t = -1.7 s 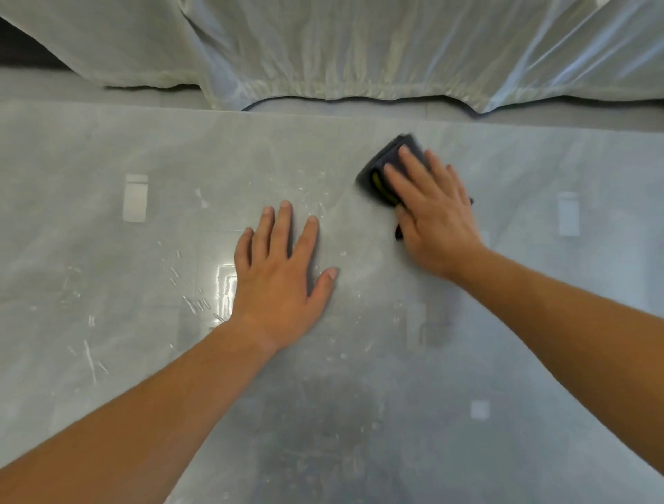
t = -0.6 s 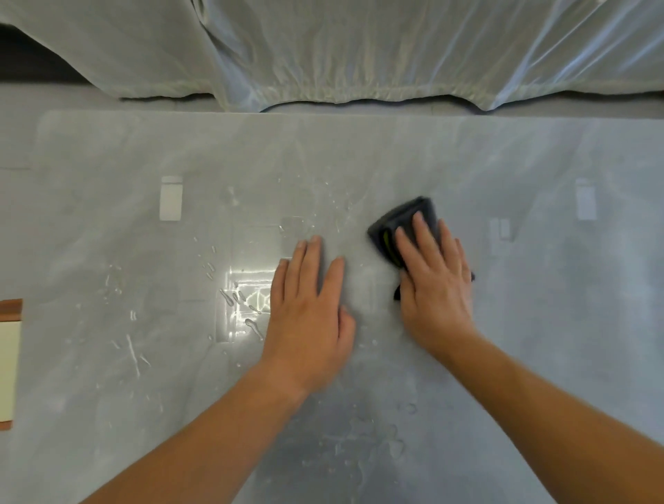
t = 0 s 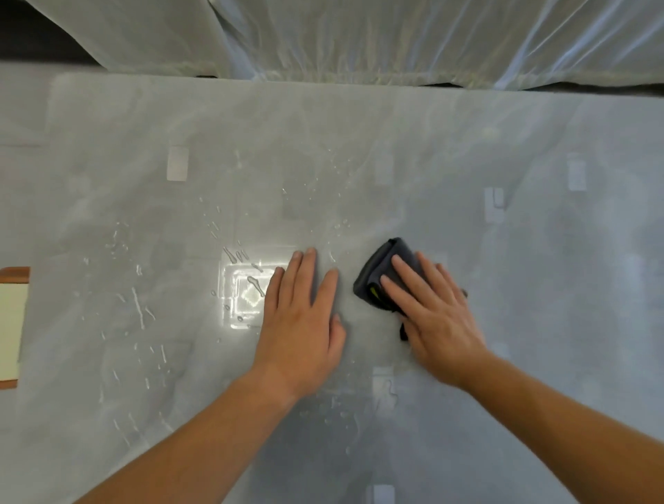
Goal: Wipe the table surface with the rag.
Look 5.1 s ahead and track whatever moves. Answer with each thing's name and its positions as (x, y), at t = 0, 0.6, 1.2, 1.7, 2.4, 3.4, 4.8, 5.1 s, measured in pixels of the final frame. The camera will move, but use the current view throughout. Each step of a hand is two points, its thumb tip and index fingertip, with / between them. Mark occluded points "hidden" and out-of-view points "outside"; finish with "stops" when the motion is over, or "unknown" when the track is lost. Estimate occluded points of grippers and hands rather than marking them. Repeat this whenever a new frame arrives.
dark gray folded rag: (398, 282) (442, 284) (437, 352) (423, 412) (339, 497) (333, 402) (331, 234) (370, 136)
left hand: (334, 313)/(329, 270) (348, 382)/(332, 329) (350, 424)/(325, 366) (305, 482)/(294, 424) (259, 484)/(262, 430) (269, 432)/(265, 382) (262, 259)/(251, 221) (240, 230)/(236, 196)
right hand: (408, 311)/(387, 273) (448, 314)/(433, 274) (436, 387)/(431, 341) (417, 449)/(414, 401) outside/(331, 490) (318, 435)/(321, 389) (323, 264)/(317, 225) (354, 158)/(366, 121)

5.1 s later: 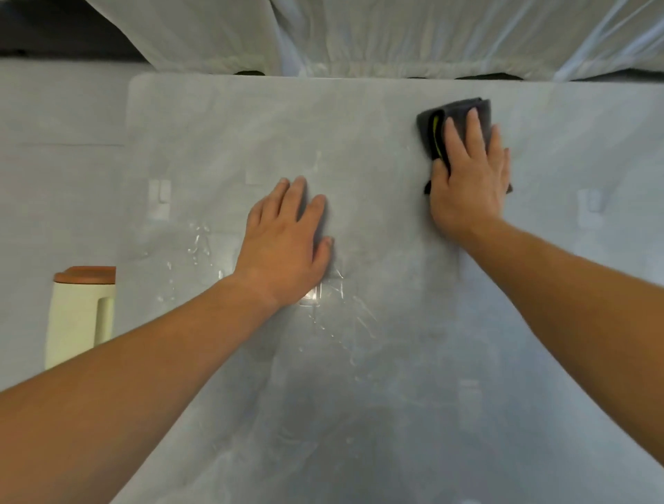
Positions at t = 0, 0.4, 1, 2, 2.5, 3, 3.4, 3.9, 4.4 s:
dark gray folded rag: (460, 137) (423, 110) (332, 125) (345, 246) (367, 285) (368, 322) (362, 397) (362, 461) outside
left hand: (326, 237)/(316, 200) (325, 234)/(316, 198) (292, 251)/(280, 211) (295, 325)/(288, 281) (308, 345)/(293, 292) (310, 433)/(295, 373) (306, 451)/(290, 389) outside/(279, 450) (232, 502)/(223, 444)
right hand: (441, 160)/(453, 121) (413, 133)/(418, 93) (328, 155)/(321, 115) (355, 276)/(337, 241) (373, 316)/(358, 276) (386, 356)/(362, 312) (384, 434)/(350, 394) (383, 501)/(351, 457) outside

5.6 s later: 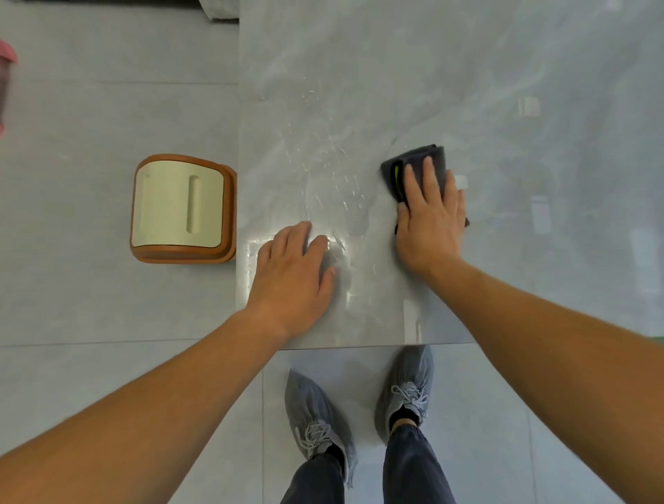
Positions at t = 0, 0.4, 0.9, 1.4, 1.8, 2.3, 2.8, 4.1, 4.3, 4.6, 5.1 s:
dark gray folded rag: (418, 182) (414, 138) (413, 77) (417, 2) outside outside outside (363, 114) (355, 187) (358, 196) (350, 275)
left hand: (330, 263)/(324, 239) (331, 228)/(324, 194) (332, 134)/(321, 102) (321, 96)/(309, 72) (319, 96)/(308, 73) (299, 86)/(291, 64) (297, 84)/(289, 62) (291, 197)/(281, 167) (289, 225)/(282, 188) (290, 250)/(282, 210) (293, 306)/(280, 268)
right hand: (405, 203)/(411, 167) (404, 161)/(405, 127) (407, 101)/(405, 67) (406, 21)/outside (389, 7)/outside outside (342, 13)/outside (361, 141)/(358, 107) (363, 214)/(347, 180) (358, 229)/(351, 189) (350, 313)/(340, 267)

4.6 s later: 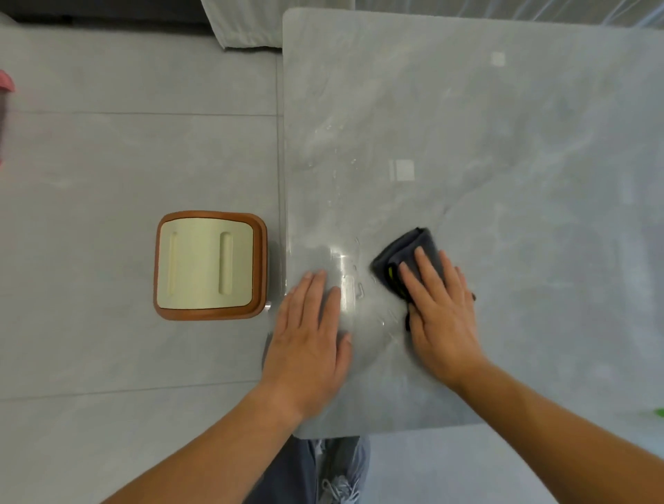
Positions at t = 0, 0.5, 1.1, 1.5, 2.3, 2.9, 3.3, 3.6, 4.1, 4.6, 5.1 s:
dark gray folded rag: (414, 270) (409, 356) (381, 396) (357, 393) (326, 384) (350, 280) (353, 194) (348, 136) (343, 94) (330, 38) (312, 23)
left hand: (347, 333)/(334, 286) (357, 401)/(335, 350) (331, 414)/(307, 365) (312, 361)/(287, 322) (296, 318)/(300, 298) (312, 296)/(298, 266) (312, 239)/(286, 211) (319, 229)/(291, 202) (327, 199)/(292, 175) (327, 165)/(282, 125) (333, 139)/(295, 96)
right hand: (415, 305)/(405, 262) (411, 397)/(398, 347) (393, 431)/(372, 388) (348, 430)/(338, 390) (323, 418)/(307, 383) (347, 308)/(338, 272) (351, 222)/(343, 187) (345, 161)/(336, 128) (342, 118)/(329, 85) (329, 62)/(317, 31) (315, 53)/(299, 23)

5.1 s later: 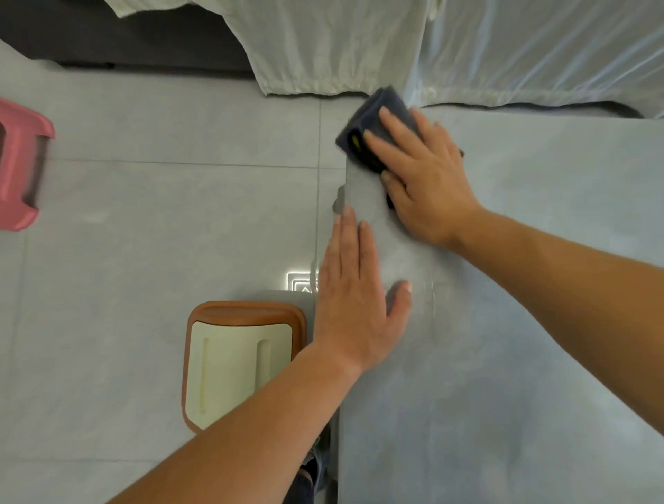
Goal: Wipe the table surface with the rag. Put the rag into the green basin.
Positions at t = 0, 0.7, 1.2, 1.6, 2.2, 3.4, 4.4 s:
dark gray folded rag: (387, 135) (503, 130) (423, 368) outside outside outside outside
left hand: (404, 280)/(360, 222) (402, 275)/(360, 220) (397, 380)/(343, 322) outside/(341, 466) outside outside outside
right hand: (388, 171)/(369, 132) (487, 155)/(496, 113) (431, 411)/(406, 368) outside outside outside outside

